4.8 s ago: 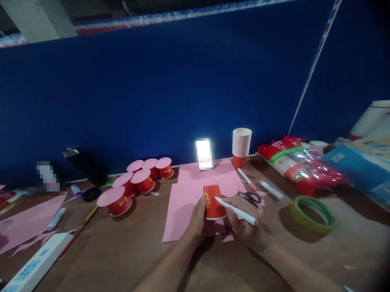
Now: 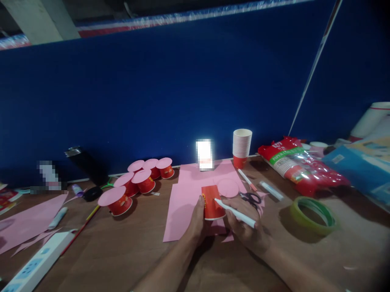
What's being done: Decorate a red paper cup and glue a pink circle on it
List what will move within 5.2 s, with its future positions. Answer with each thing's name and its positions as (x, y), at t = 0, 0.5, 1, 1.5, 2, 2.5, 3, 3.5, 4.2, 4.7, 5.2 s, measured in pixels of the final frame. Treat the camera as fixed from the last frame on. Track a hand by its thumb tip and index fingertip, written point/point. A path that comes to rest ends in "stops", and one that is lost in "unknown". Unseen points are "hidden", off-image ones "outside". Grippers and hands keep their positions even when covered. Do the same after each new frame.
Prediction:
red paper cup with gold print: (213, 202) (214, 203) (213, 203) (209, 199) (207, 198) (210, 198) (212, 198) (212, 202) (217, 204) (218, 205) (222, 206)
white marker pen: (236, 213) (237, 211) (237, 213) (241, 210) (233, 207) (235, 201) (237, 200) (238, 198) (238, 199) (240, 198) (236, 192)
right hand: (229, 212)/(221, 205) (231, 209)/(223, 204) (230, 212)/(224, 206) (233, 205)/(227, 197) (222, 208)/(221, 197) (225, 201)/(225, 191) (229, 199)/(228, 189) (231, 199)/(230, 187) (224, 206)/(230, 186) (234, 201)/(230, 190) (222, 201)/(228, 187)

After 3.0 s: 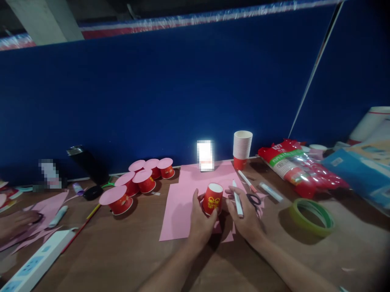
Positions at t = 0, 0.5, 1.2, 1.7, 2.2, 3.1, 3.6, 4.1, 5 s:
red paper cup with gold print: (213, 199) (212, 202) (218, 204) (218, 206) (222, 206) (221, 201) (213, 195) stops
white marker pen: (237, 200) (238, 199) (238, 200) (240, 199) (236, 193) (240, 190) (236, 194) (233, 196) (236, 197)
left hand: (214, 207)/(197, 189) (220, 212)/(199, 191) (222, 215)/(207, 193) (208, 208)/(207, 199) (212, 208)/(212, 200) (218, 211)/(218, 197) (217, 207)/(210, 193) unknown
right hand: (229, 199)/(228, 189) (231, 199)/(230, 188) (224, 206)/(230, 187) (234, 201)/(231, 191) (223, 202)/(228, 187) (237, 189)/(235, 179) (225, 204)/(228, 186) (221, 209)/(226, 188) (224, 207)/(227, 190)

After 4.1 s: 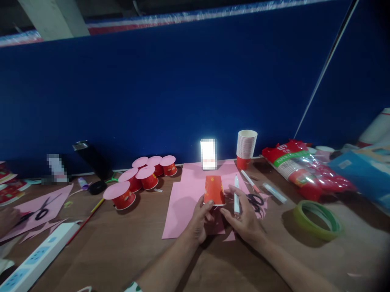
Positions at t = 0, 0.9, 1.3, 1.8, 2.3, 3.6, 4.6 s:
white marker pen: (236, 195) (239, 197) (241, 203) (245, 202) (244, 207) (243, 212) (241, 211)
right hand: (224, 208)/(229, 187) (227, 206)/(230, 189) (229, 212)/(230, 198) (232, 208)/(233, 195) (238, 209)/(231, 205) (232, 210)/(230, 209) (232, 209)/(228, 208)

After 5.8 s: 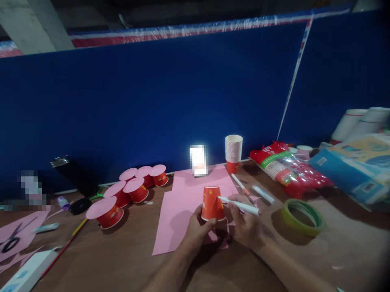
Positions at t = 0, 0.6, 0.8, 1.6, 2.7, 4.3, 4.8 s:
white marker pen: (239, 205) (239, 206) (240, 206) (239, 210) (232, 217) (233, 221) (235, 213)
right hand: (231, 203)/(228, 202) (230, 205)/(227, 204) (231, 204)/(227, 202) (230, 208)/(227, 207) (223, 214)/(219, 213) (225, 216)/(221, 217) (226, 210)/(224, 209)

